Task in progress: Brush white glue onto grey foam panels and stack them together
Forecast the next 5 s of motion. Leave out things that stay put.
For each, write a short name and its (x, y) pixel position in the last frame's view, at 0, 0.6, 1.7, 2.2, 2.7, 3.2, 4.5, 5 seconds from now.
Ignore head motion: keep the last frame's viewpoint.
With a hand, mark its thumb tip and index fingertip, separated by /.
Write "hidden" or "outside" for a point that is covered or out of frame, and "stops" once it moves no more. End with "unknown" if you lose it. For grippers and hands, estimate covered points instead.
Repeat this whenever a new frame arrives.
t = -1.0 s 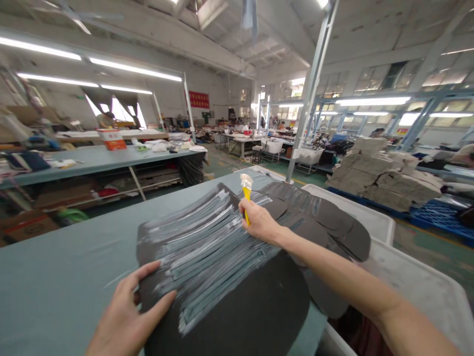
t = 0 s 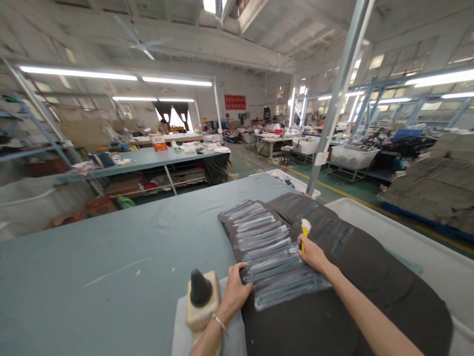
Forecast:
yellow-handled glue brush: (304, 233) (300, 222) (300, 224) (302, 221) (337, 270) (319, 301) hidden hidden
left hand: (248, 285)/(246, 266) (250, 283)/(245, 270) (249, 283)/(245, 267) (255, 281)/(250, 266) (260, 302)/(254, 287) (259, 310)/(263, 299) unknown
right hand: (301, 251)/(300, 245) (294, 231)/(294, 228) (294, 234)/(294, 229) (299, 233)/(296, 227) (321, 281)/(324, 276) (312, 310)/(314, 304) unknown

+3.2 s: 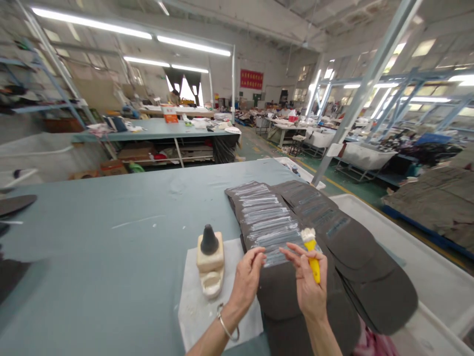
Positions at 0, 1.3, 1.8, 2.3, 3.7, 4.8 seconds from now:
yellow-handled glue brush: (313, 254) hidden hidden hidden (195, 303) hidden
dark green fabric piece: hidden hidden outside hidden (114, 310) (140, 285)

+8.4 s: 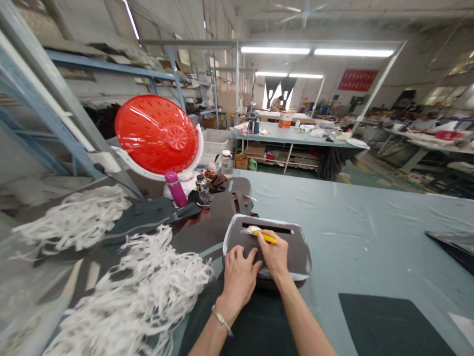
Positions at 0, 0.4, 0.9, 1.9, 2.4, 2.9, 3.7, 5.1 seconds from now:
yellow-handled glue brush: (263, 235) (254, 226) (277, 235) (329, 254) (287, 260) outside outside (473, 351)
grey foam panel with slot: (267, 247) (267, 247) (266, 247) (273, 248) (218, 272) (286, 335) outside (409, 350)
left hand: (257, 261)/(255, 250) (258, 261)/(256, 249) (266, 255)/(264, 251) (293, 237)/(290, 241) (188, 264)/(197, 242) (272, 332)/(264, 314) (382, 350)/outside (362, 333)/(356, 326)
right hand: (263, 234)/(261, 233) (257, 223)/(254, 222) unknown

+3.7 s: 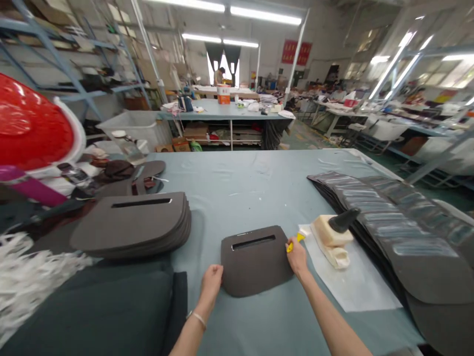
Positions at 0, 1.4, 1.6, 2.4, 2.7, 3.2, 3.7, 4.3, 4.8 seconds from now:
yellow-handled glue brush: (295, 242) (294, 241) (294, 241) (294, 241) (294, 239) (303, 242) (201, 273) (242, 262) (297, 253)
dark green fabric piece: (96, 314) (96, 314) (96, 314) (96, 314) (96, 314) (91, 341) outside (179, 309) (257, 278)
left hand: (225, 263)/(223, 271) (222, 258)/(221, 255) (222, 257)/(221, 256) (222, 258)/(220, 255) (222, 258)/(221, 256) (183, 277)/(173, 271) (156, 297)/(158, 292) (166, 290)/(157, 287) (225, 266)/(221, 258)
right hand: (289, 245)/(289, 245) (286, 246)/(288, 245) (286, 246)/(288, 246) (286, 246)/(288, 245) (286, 246)/(288, 245) (293, 249)/(294, 247) (187, 292)/(194, 284) (230, 273)/(232, 270) (290, 261)/(288, 258)

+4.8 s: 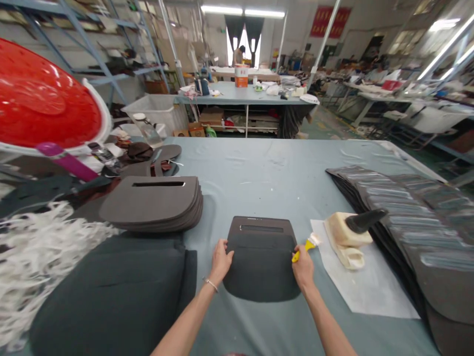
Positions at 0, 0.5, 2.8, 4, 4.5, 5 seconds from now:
yellow-handled glue brush: (305, 248) (306, 244) hidden (176, 196) (68, 224) (100, 184)
dark green fabric piece: (261, 267) (262, 265) (202, 246) stops
left hand: (231, 251)/(228, 243) (231, 249)/(227, 244) (131, 237)/(134, 231) (114, 226)/(118, 213) (73, 196)/(91, 198) (104, 210)/(108, 202)

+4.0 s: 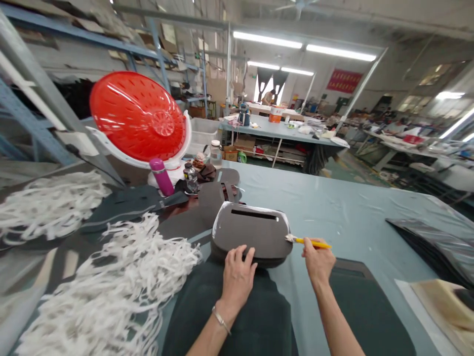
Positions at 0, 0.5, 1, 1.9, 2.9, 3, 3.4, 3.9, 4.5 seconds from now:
yellow-handled glue brush: (307, 241) (237, 260) (252, 220) (299, 226) (297, 233) (302, 234) (378, 290) (434, 323) (419, 313)
grey foam panel with slot: (252, 230) (252, 230) (252, 230) (251, 231) (264, 226) (266, 238) (306, 300) (363, 327) (355, 318)
left hand: (252, 263)/(254, 249) (222, 226)/(225, 227) (238, 243)/(237, 233) (242, 239)/(239, 235) (266, 213)/(268, 206) (270, 223)/(272, 211) (321, 281)/(314, 265) (351, 316)/(338, 322) (340, 307)/(331, 302)
right hand: (307, 238)/(305, 242) (238, 262)/(237, 259) (251, 220)/(251, 219) (294, 223)/(294, 222) (288, 232)/(287, 233) (294, 232)/(293, 233) (365, 291)/(366, 286) (422, 326)/(420, 320) (404, 312)/(406, 310)

